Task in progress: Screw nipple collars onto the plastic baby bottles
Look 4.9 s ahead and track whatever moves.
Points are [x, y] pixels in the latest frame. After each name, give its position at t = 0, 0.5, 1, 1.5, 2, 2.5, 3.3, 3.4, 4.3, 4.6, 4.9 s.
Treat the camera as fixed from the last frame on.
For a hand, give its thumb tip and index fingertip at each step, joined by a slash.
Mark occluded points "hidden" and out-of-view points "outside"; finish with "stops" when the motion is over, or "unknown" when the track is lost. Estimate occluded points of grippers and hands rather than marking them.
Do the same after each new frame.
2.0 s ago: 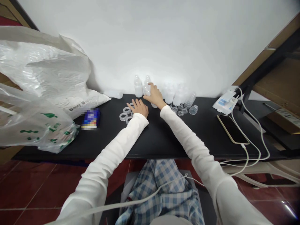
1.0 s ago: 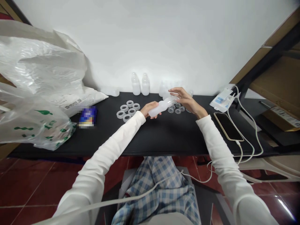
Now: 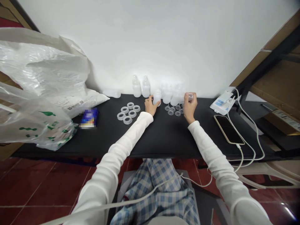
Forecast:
clear dome bottle cap: [190, 98] [189, 100] [174, 106] [164, 108] [163, 109] [196, 103] [193, 107] stops
translucent screw collar ring: [189, 99] [188, 102] [168, 107] [158, 108] [157, 113] [157, 108] [162, 108] [162, 109] [148, 113] [146, 111] [146, 111]
clear silicone nipple: hidden hidden hidden hidden [158, 112] [157, 108] [164, 109] [165, 109] [184, 115] stops
left hand: [160, 102]/[154, 97] [159, 99]/[155, 94] [167, 109]/[164, 111] [159, 104]/[154, 108] [158, 108]/[154, 110] [156, 100]/[154, 108] [164, 107]/[160, 109] [164, 107]/[159, 108] [150, 115]/[149, 111] [142, 111]/[142, 108] [118, 95]/[107, 91]
right hand: [187, 92]/[186, 96] [186, 96]/[187, 97] [169, 102]/[172, 106] [160, 111]/[160, 108] [167, 114]/[164, 118] [190, 102]/[196, 100] [165, 111]/[166, 109] [165, 111]/[166, 111] [188, 117]/[186, 112] [186, 112]/[185, 108] [176, 109]/[174, 109]

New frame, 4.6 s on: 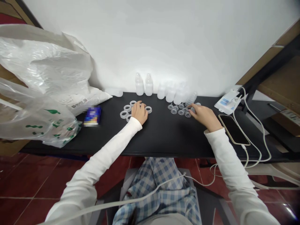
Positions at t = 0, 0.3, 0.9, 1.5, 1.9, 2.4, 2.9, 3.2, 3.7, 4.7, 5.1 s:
translucent plastic baby bottle: [116, 92] [116, 92] [117, 89] [168, 108] [160, 106] [167, 104] [159, 98] [160, 94] [161, 90] stops
clear dome bottle cap: hidden hidden hidden [181, 104] [179, 98] [182, 101] [197, 91] [193, 97] [188, 99] [175, 106] [167, 107]
translucent screw collar ring: hidden hidden hidden [176, 104] [171, 101] [177, 102] [194, 92] [192, 99] [187, 101] [169, 107] [162, 107]
left hand: [145, 110]/[145, 106] [121, 93]/[110, 89] [124, 92]/[115, 85] [167, 111]/[168, 101] [160, 98]/[164, 108] [168, 110]/[166, 100] [161, 98]/[156, 98] [162, 101]/[158, 96] [164, 99]/[158, 89] [169, 106]/[166, 109] [161, 104]/[157, 106]
right hand: [190, 111]/[189, 107] [180, 108]/[178, 107] [160, 106]/[158, 107] [183, 91]/[181, 103] [173, 100]/[175, 97] [179, 92]/[177, 99] [192, 90]/[193, 85] [189, 93]/[187, 91] [184, 96]/[184, 95] [172, 99]/[175, 105] [162, 109]/[162, 109]

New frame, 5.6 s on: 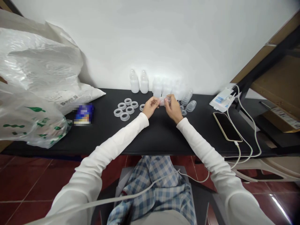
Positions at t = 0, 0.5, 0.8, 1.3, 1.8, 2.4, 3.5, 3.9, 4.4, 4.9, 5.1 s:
clear dome bottle cap: [167, 101] [162, 102] [190, 92] [195, 101] stops
translucent screw collar ring: [162, 101] [156, 102] [154, 101] [154, 102] [157, 100] [158, 101] [141, 102] hidden hidden hidden hidden
clear silicone nipple: hidden hidden [155, 101] [155, 102] [160, 100] [162, 101] [163, 108] stops
left hand: [162, 99]/[158, 103] [156, 95]/[151, 103] [153, 94]/[150, 102] [153, 96]/[151, 101] [158, 97]/[155, 101] [161, 97]/[156, 97] [143, 102]/[142, 99] [148, 106]/[143, 99] [141, 104]/[137, 96] [140, 103]/[136, 95] [143, 103]/[141, 94]
right hand: [163, 100]/[164, 99] [164, 105]/[156, 105] [185, 93]/[185, 85] [188, 103]/[194, 102] [162, 103]/[162, 100] [161, 102]/[162, 101] [164, 108]/[162, 107] [163, 105]/[160, 101] [147, 84]/[143, 73] [143, 79]/[143, 72] [144, 80]/[142, 69]

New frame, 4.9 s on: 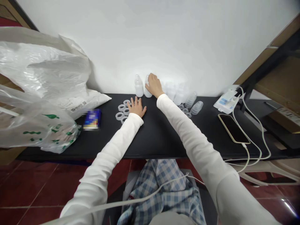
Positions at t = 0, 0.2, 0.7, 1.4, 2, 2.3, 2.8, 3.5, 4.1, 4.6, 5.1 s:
translucent plastic baby bottle: [148, 89] [147, 89] [151, 97] [160, 113] [158, 114] [158, 113] [155, 105] [163, 98] [166, 98] stops
clear dome bottle cap: hidden hidden hidden [174, 107] [171, 106] [174, 101] [199, 96] [196, 98] [187, 103] [178, 107] [168, 108]
translucent screw collar ring: hidden hidden hidden [169, 109] [167, 109] [168, 105] [196, 96] [194, 99] [183, 104] [172, 109] [162, 108]
left hand: [145, 107]/[140, 99] [148, 107]/[145, 98] [153, 108]/[147, 95] [163, 114]/[163, 109] [161, 110]/[162, 110] [158, 105]/[162, 110] [157, 104]/[156, 103] [164, 104]/[159, 100] [162, 104]/[163, 104] [172, 107]/[168, 110] [162, 104]/[158, 109]
right hand: [147, 84]/[147, 77] [148, 84]/[146, 75] [150, 91]/[150, 87] [170, 103]/[171, 107] [172, 101]/[168, 103] [173, 105]/[172, 99] [206, 91]/[198, 92] [202, 95]/[198, 96] unknown

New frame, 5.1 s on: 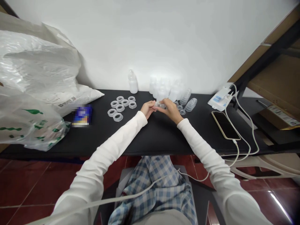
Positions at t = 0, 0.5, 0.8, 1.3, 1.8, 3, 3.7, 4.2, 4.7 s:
translucent plastic baby bottle: [133, 84] [133, 84] [133, 84] [133, 84] [133, 84] [133, 84] [133, 84] [134, 86] [153, 98]
clear dome bottle cap: [163, 105] [171, 99] [199, 94] [193, 96] [195, 99] stops
translucent screw collar ring: [157, 105] [148, 104] [150, 104] [151, 103] [154, 105] [134, 115] [135, 106] hidden hidden
clear silicone nipple: hidden [150, 103] [151, 103] [154, 102] [158, 105] [176, 114] hidden hidden hidden
left hand: [157, 101]/[153, 105] [148, 98]/[147, 101] [148, 97]/[148, 102] [151, 97]/[149, 103] [157, 101]/[153, 104] [136, 116]/[132, 113] [136, 109]/[138, 103] [137, 108]/[138, 101] [152, 102]/[151, 95]
right hand: [155, 107]/[159, 106] [168, 101]/[165, 101] [193, 90]/[199, 89] [186, 91]/[186, 90] [158, 108]/[158, 104] [177, 116]/[175, 114] [125, 70]/[126, 59] [133, 79]/[132, 71] [167, 90]/[166, 97]

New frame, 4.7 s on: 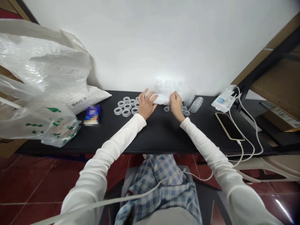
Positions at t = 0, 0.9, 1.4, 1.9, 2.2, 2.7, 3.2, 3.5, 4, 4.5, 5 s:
translucent plastic baby bottle: [159, 99] [155, 106] [153, 104] [147, 93] [149, 91] [149, 87] stops
clear dome bottle cap: hidden [171, 103] [172, 99] [184, 100] [185, 101] [182, 102] [173, 106] [164, 104] [162, 104] [166, 104] [179, 96]
translucent screw collar ring: [169, 99] [166, 103] [167, 100] [182, 101] [183, 102] [179, 103] [167, 107] [158, 104] [157, 104] [160, 103] [155, 104]
left hand: [157, 103]/[157, 96] [154, 100]/[153, 104] [149, 95]/[150, 102] [149, 96]/[147, 94] [153, 94]/[146, 90] [151, 94]/[147, 88] [167, 105]/[163, 109] [157, 100]/[153, 105] [158, 97]/[154, 105] [160, 98]/[155, 106] [154, 96]/[151, 103]
right hand: [172, 91]/[171, 98] [170, 100]/[167, 100] [171, 104]/[168, 100] [177, 100]/[181, 94] [178, 100]/[182, 96] [174, 101]/[178, 99] [166, 102]/[169, 106] [156, 104]/[159, 104] [160, 107]/[159, 102] [160, 104]/[162, 104] [175, 98]/[177, 91]

